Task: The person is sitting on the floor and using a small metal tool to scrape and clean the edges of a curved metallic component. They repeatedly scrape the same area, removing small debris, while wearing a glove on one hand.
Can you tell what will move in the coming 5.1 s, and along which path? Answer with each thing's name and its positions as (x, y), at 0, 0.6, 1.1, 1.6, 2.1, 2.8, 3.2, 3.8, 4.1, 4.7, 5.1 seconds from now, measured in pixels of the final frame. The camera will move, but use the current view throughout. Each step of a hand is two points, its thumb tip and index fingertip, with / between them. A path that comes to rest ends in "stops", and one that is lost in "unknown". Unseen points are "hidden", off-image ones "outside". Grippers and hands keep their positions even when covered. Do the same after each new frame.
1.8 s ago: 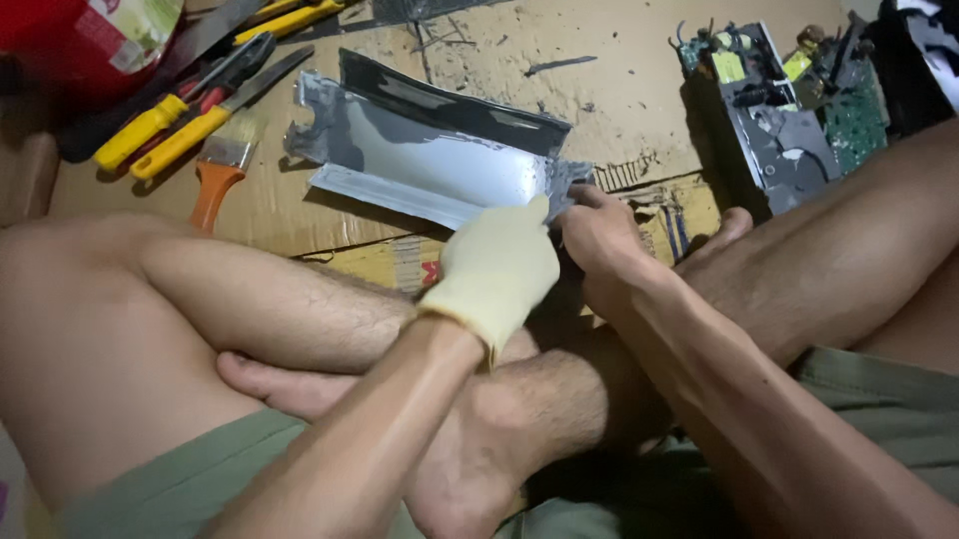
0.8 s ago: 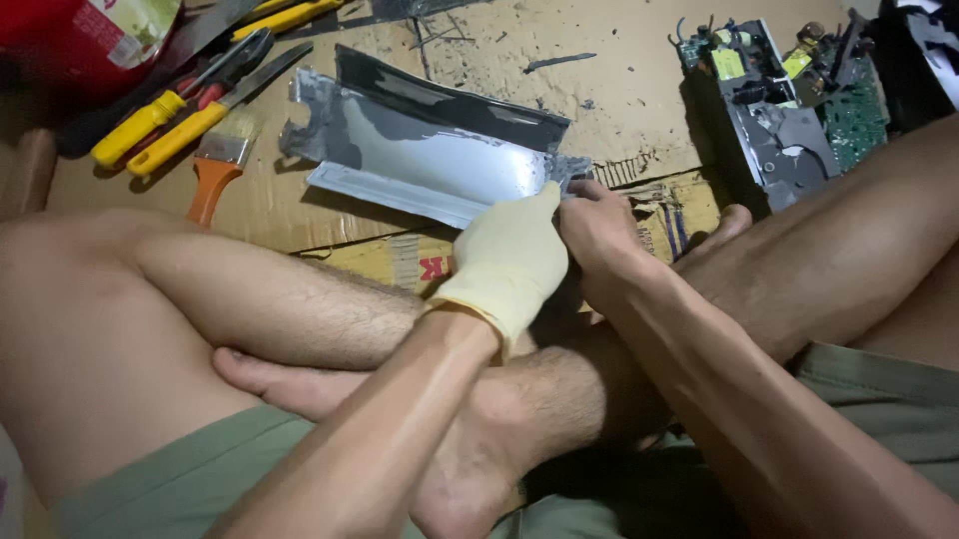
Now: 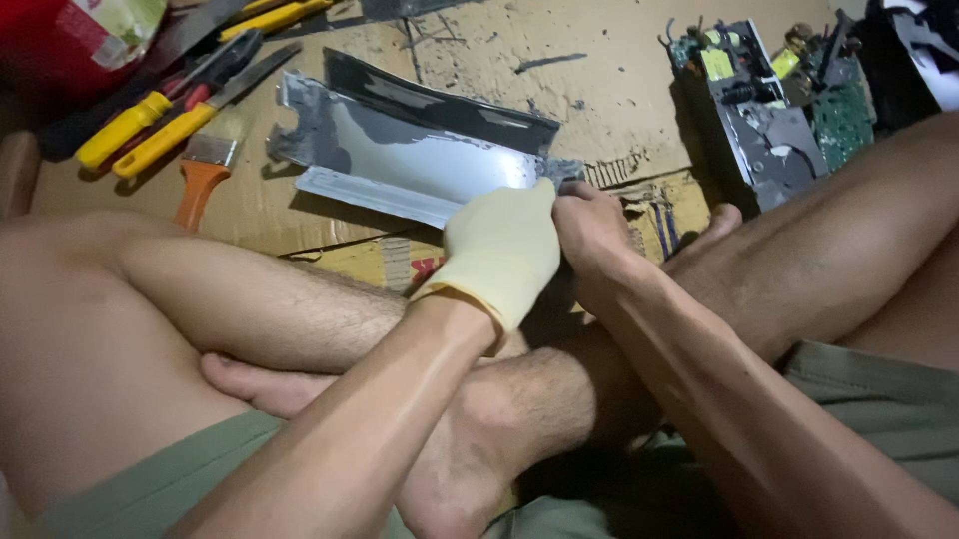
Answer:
left hand: (536, 216)/(550, 220) (528, 172)/(542, 179) (529, 176)/(541, 183) (528, 171)/(540, 179) (533, 170)/(542, 178) (528, 176)/(538, 184) (531, 164)/(538, 173) (522, 168)/(528, 178) (524, 161)/(530, 171) (524, 166)/(527, 176) (522, 156)/(526, 168)

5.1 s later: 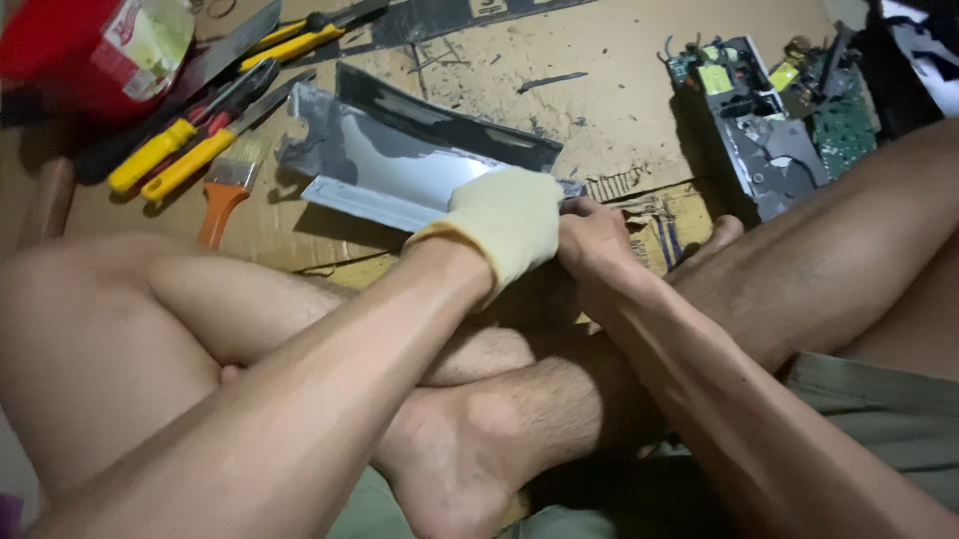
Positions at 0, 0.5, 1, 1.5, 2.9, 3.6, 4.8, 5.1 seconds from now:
left hand: (520, 170)/(525, 181) (520, 178)/(523, 189) (517, 180)/(520, 190) (517, 165)/(519, 177) (515, 162)/(515, 174) (519, 198)/(516, 207) stops

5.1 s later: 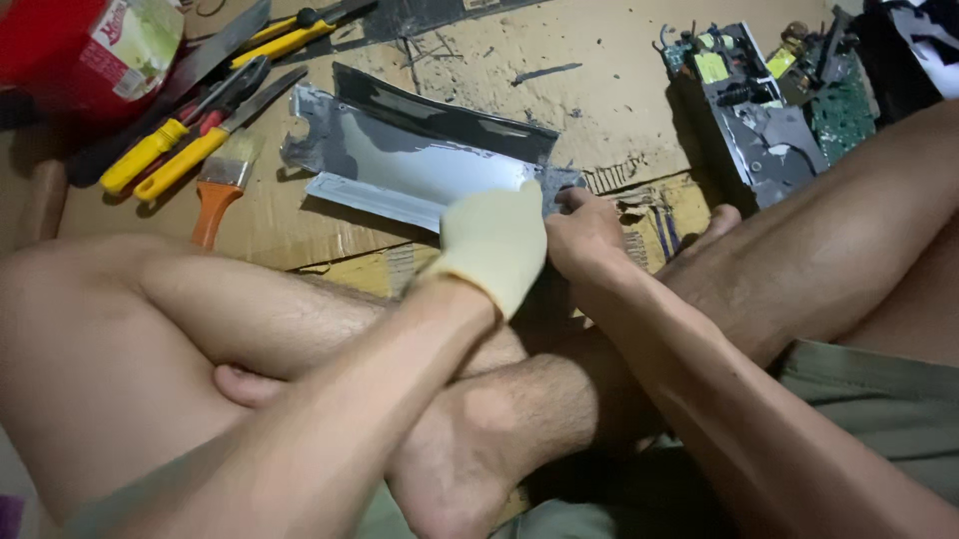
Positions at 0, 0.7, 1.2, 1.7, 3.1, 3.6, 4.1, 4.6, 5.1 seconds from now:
curved gray metal panel: (427, 154) (421, 157) (426, 149) (426, 152) (435, 150) (431, 135) (449, 128) (475, 140) (506, 142)
small orange-handled screwdriver: hidden hidden hidden hidden (447, 187) (279, 170) (264, 161) (325, 204) (325, 204)
left hand: (513, 185)/(507, 197) (509, 205)/(510, 210) (525, 242)/(527, 246) (526, 225)/(532, 222) (454, 204)/(455, 176) (287, 186)/(298, 183) (282, 184)/(291, 189) (239, 146)/(219, 144) (245, 152)/(213, 144)
right hand: (548, 217)/(552, 199) (543, 231)/(549, 199) (553, 222)/(552, 196) (550, 226)/(549, 202) (555, 192)/(577, 165) (465, 176)/(457, 236) (481, 143)/(487, 157) (476, 152)/(497, 163) (524, 137)/(544, 132)

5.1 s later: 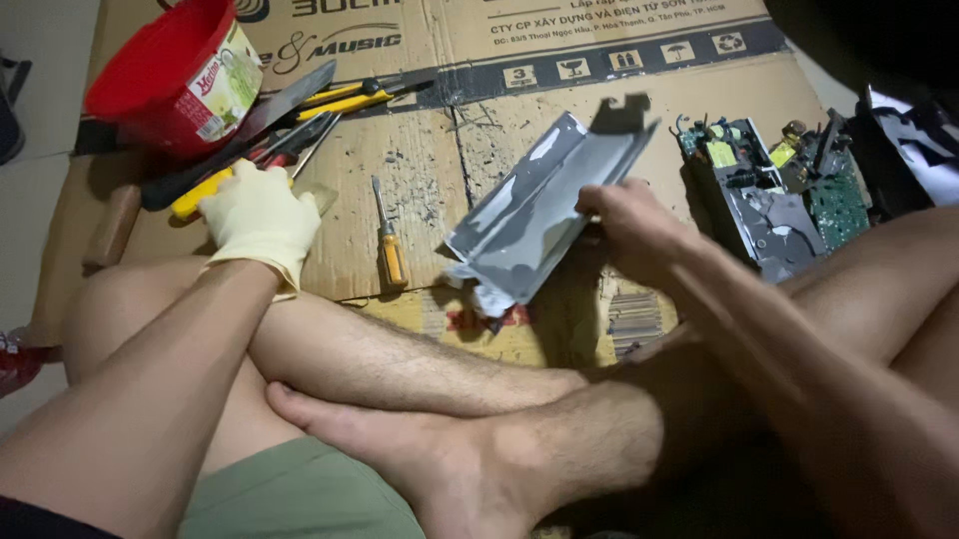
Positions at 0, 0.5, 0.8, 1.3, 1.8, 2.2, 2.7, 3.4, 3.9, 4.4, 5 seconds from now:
curved gray metal panel: (545, 207) (573, 227) (580, 226) (585, 222) (587, 230) (584, 232) stops
yellow-handled knife: (297, 172) (339, 178) (389, 226) (412, 228) (405, 219) (435, 218) (470, 217) hidden hidden hidden hidden
left hand: (307, 194)/(278, 185) (331, 189)/(330, 182) (394, 213)/(365, 224) (404, 224)/(398, 223) (440, 219)/(421, 231) (429, 248)/(435, 234) (441, 243)/(433, 235) (439, 252)/(447, 213) (445, 251)/(451, 213) (440, 238)/(446, 203) (437, 229)/(445, 189)
right hand: (563, 204)/(578, 201) (571, 170)/(578, 187) (526, 191)/(578, 204) (505, 244)/(535, 154) (498, 251)/(529, 166) (499, 251)/(531, 170) (502, 256)/(536, 180) stops

